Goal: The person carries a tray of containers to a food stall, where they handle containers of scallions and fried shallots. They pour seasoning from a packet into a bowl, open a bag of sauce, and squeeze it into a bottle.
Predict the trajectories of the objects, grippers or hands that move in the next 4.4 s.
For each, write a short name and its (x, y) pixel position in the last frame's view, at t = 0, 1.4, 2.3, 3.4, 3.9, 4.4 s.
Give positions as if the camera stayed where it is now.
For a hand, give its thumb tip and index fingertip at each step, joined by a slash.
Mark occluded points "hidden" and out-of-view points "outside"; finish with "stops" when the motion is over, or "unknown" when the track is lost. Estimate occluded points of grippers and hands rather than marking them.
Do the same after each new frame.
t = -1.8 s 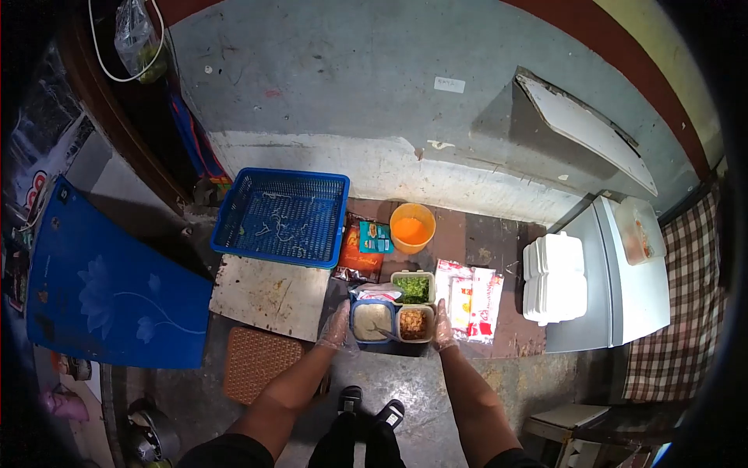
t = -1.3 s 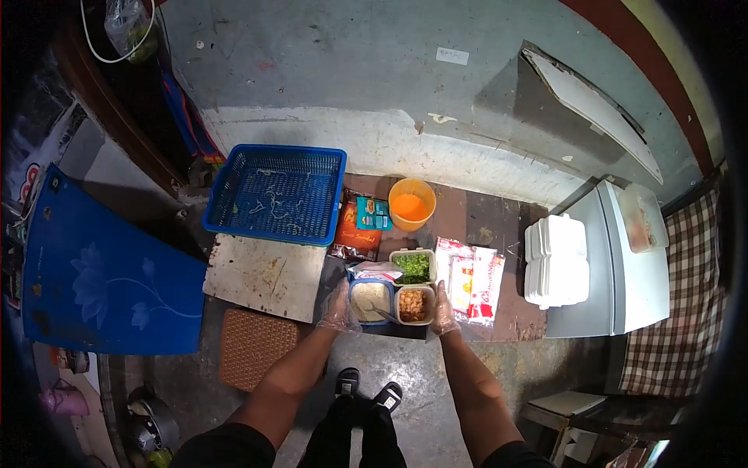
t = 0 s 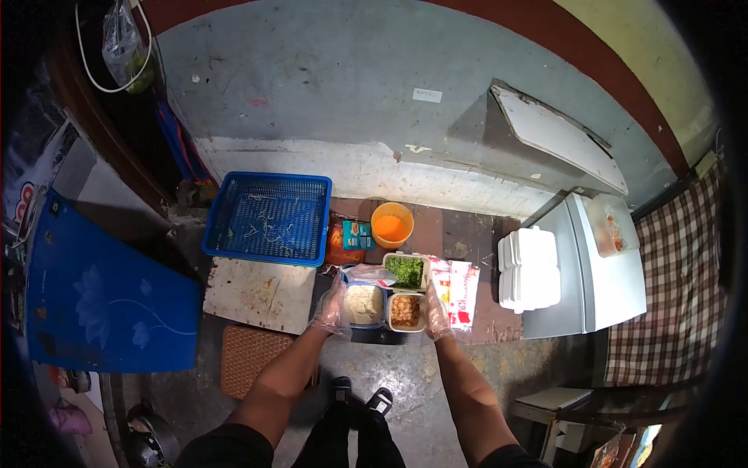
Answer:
blue plastic tray: (385, 298) (524, 416) outside outside outside outside
container of chopped scallions: (404, 271) (558, 396) outside outside outside outside
container of fried shallots: (406, 311) (524, 436) outside outside outside outside
blue tub of white powder with spoon: (363, 304) (501, 412) outside outside outside outside
white and red seasoning packet: (369, 275) (533, 380) outside outside outside (612, 462)
left hand: (342, 282)/(348, 271) (520, 372)/(526, 380) outside outside (619, 460)/(610, 467) (616, 453)/(611, 454)
right hand: (432, 284)/(425, 277) (567, 423)/(550, 402) outside outside unknown

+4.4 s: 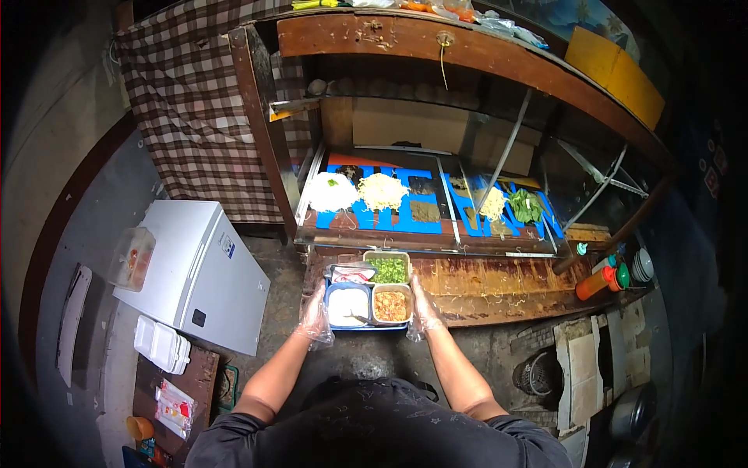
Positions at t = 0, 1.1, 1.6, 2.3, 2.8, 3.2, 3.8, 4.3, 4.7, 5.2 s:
blue tub of white powder with spoon: (348, 305) (341, 302) (338, 295) stops
left hand: (322, 282)/(335, 279) (321, 284)/(331, 279) (319, 285)/(324, 277) (319, 292)/(322, 282) (321, 290)/(322, 280) (320, 293)/(319, 280) (315, 299)/(312, 284) (327, 300)/(324, 287) (326, 303)/(319, 288) (337, 300)/(333, 283)
right hand: (414, 276)/(402, 276) (422, 285)/(408, 282) (422, 280)/(407, 276) (421, 291)/(406, 284) (417, 290)/(404, 282) (418, 291)/(408, 283) (421, 295)/(417, 288) (417, 296)/(404, 290) (416, 304)/(406, 295) (417, 296)/(420, 286)

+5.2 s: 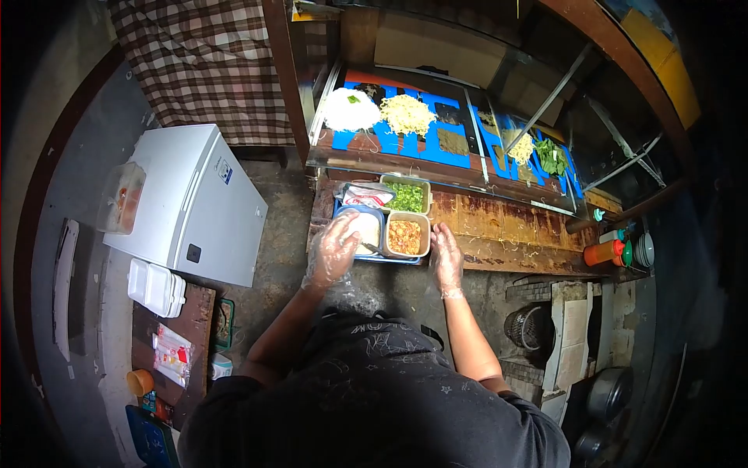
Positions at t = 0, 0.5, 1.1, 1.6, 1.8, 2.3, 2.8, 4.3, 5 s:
container of chopped scallions: (406, 194) (406, 194) (403, 194) (407, 195) (414, 194) (431, 200) (454, 212) (403, 211) (396, 217)
left hand: (355, 233)/(352, 213) (384, 220)/(392, 210) (379, 207)/(375, 192) (381, 201)/(380, 190) (385, 198)/(385, 184) (407, 199)/(403, 186) (432, 211)/(428, 198) (377, 217)/(373, 197) (367, 235)/(361, 203)
right hand: (439, 234)/(441, 223) (432, 206)/(432, 196) (428, 201)/(429, 195) (431, 199)/(430, 195) (439, 200)/(435, 196) (457, 210)/(454, 204) (475, 225)/(472, 219) (437, 216)/(437, 208) (430, 245)/(427, 213)

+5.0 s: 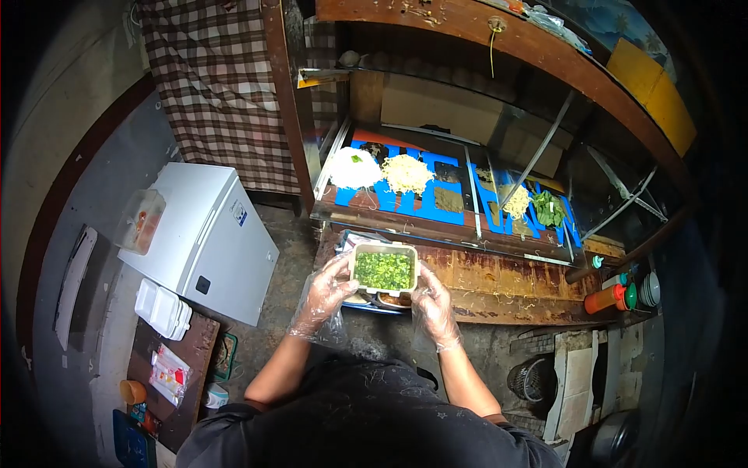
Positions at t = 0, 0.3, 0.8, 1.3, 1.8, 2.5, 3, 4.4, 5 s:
container of chopped scallions: (383, 269) (384, 267) (362, 243) (348, 202) (344, 199) (341, 193) stops
left hand: (356, 284)/(353, 255) (363, 292)/(356, 259) (341, 267)/(333, 235) (327, 221)/(322, 197) (328, 217)/(322, 194) (322, 210)/(317, 192) stops
right hand: (415, 296)/(415, 267) (402, 296)/(413, 261) (381, 268)/(396, 237) (366, 224)/(380, 201) (361, 220)/(373, 200) (361, 217)/(373, 200) (358, 214)/(377, 185) stops

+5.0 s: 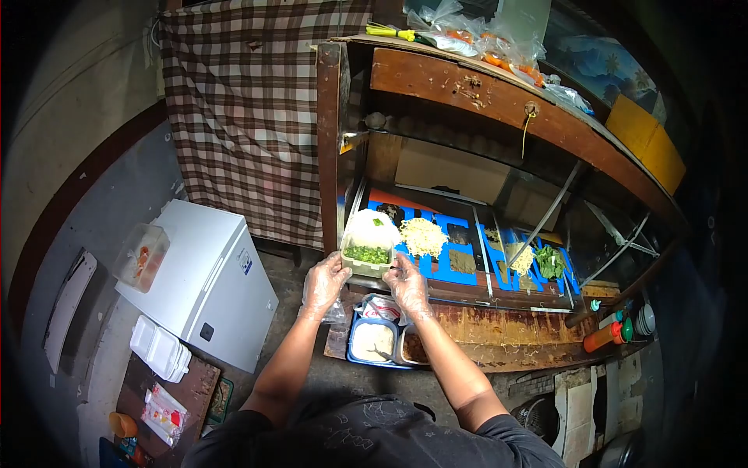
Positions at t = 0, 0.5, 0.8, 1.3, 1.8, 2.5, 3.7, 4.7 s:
left hand: (348, 271)/(342, 253) (350, 274)/(341, 254) (347, 277)/(336, 257) (352, 292)/(343, 271) (369, 317)/(364, 295) (401, 353)/(396, 323) (406, 365)/(401, 324) (412, 366)/(405, 327)
right hand: (385, 276)/(399, 253) (386, 278)/(399, 255) (389, 279)/(402, 255) (401, 283)/(416, 262) (423, 295)/(437, 276) (434, 334)/(444, 315) (416, 366)/(438, 328) (412, 363)/(428, 333)

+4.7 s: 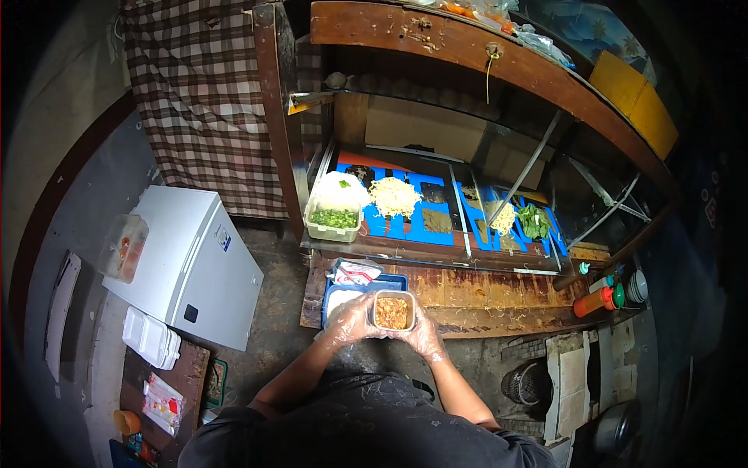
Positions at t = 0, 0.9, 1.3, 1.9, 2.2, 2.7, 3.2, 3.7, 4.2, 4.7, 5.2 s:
container of fried shallots: (393, 311) (394, 308) (394, 302) (396, 298) (398, 299) (403, 286) (405, 253) (397, 232) (395, 223) (392, 222) (392, 217)
left hand: (387, 334)/(378, 293) (391, 329)/(382, 289) (389, 329)/(376, 282) (391, 324)/(377, 275) (386, 328)/(374, 280) (383, 318)/(373, 281) (389, 285)/(377, 251) (385, 261)/(372, 233) (382, 251)/(370, 225) (381, 246)/(368, 222) (386, 252)/(366, 224)
right hand: (387, 331)/(402, 298) (386, 330)/(405, 293) (391, 328)/(412, 282) (387, 324)/(413, 280) (388, 326)/(416, 286) (391, 320)/(416, 285) (396, 289)/(420, 252) (391, 266)/(415, 230) (391, 254)/(408, 227) (390, 253)/(411, 221) (391, 248)/(408, 221)

